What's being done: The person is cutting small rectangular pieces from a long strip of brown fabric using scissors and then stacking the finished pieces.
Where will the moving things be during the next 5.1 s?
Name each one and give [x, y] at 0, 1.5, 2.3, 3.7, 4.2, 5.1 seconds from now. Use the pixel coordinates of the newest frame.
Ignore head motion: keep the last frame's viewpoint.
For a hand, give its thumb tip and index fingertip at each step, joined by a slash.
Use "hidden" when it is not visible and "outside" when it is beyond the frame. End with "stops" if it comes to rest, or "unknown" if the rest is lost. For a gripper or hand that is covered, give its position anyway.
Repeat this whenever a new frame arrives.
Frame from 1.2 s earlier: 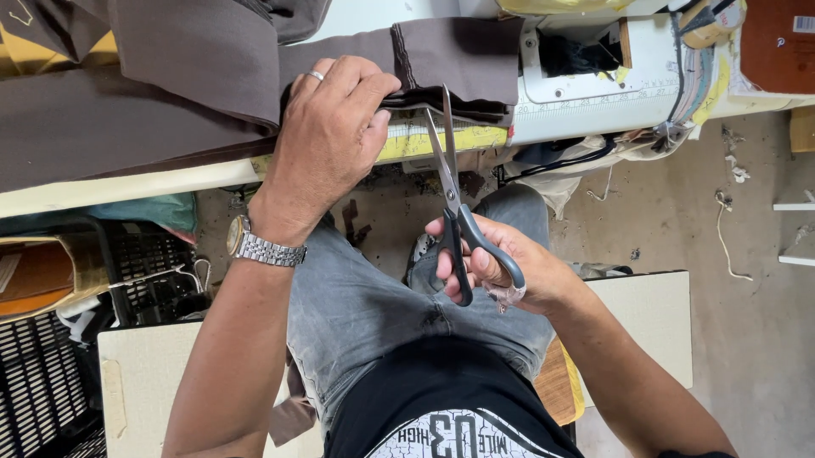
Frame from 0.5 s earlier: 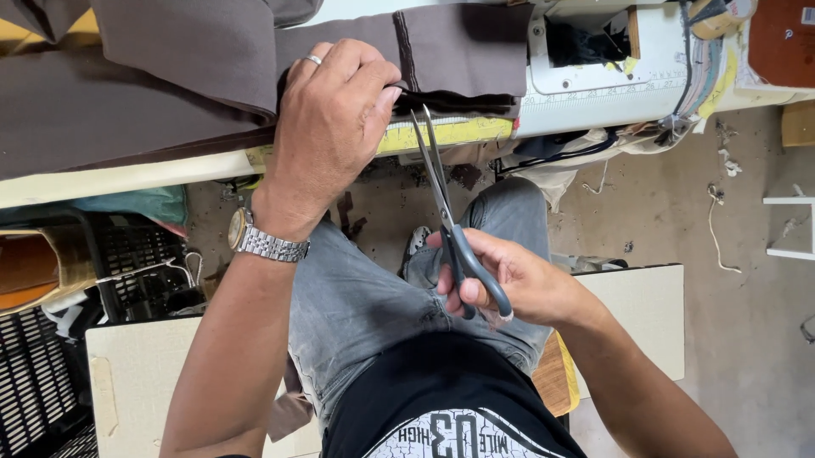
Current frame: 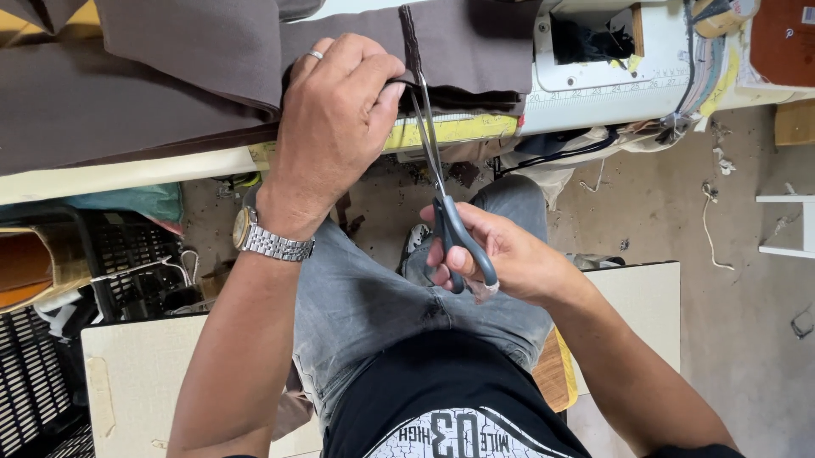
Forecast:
scissors with dark gray handles: [442, 198] [441, 181] [423, 125] [426, 67] [441, 64] [487, 113]
long brown fabric strip: [334, 46] [345, 40] [342, 42] [342, 35] [343, 37] [235, 9]
left hand: [391, 83]/[399, 79] [405, 88]/[403, 83] [395, 88]/[400, 86] [403, 85]/[406, 83] [403, 85]/[404, 82] [74, 9]/outside
right hand: [452, 257]/[423, 218] [448, 238]/[422, 203] [413, 169]/[403, 164] [429, 69]/[421, 134] [428, 103]/[431, 137] [475, 161]/[463, 161]

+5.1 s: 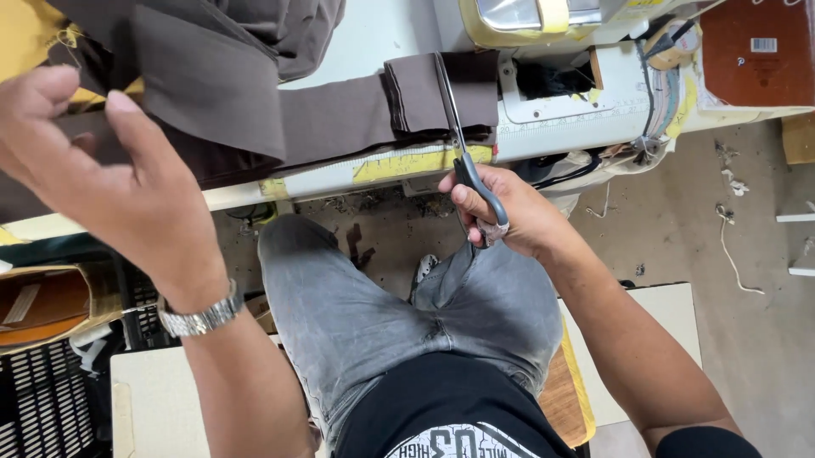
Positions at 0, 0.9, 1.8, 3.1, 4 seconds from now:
scissors with dark gray handles: [461, 150] [441, 216] [403, 167] [401, 148] [399, 132]
left hand: [123, 93]/[110, 81] [380, 144]/[384, 124] [375, 134]/[383, 140] [377, 142]/[386, 144] [378, 149]/[387, 153]
right hand: [452, 191]/[444, 193] [451, 265]/[425, 247] [396, 204]/[389, 198] [397, 180]/[405, 204] [396, 144]/[407, 186]

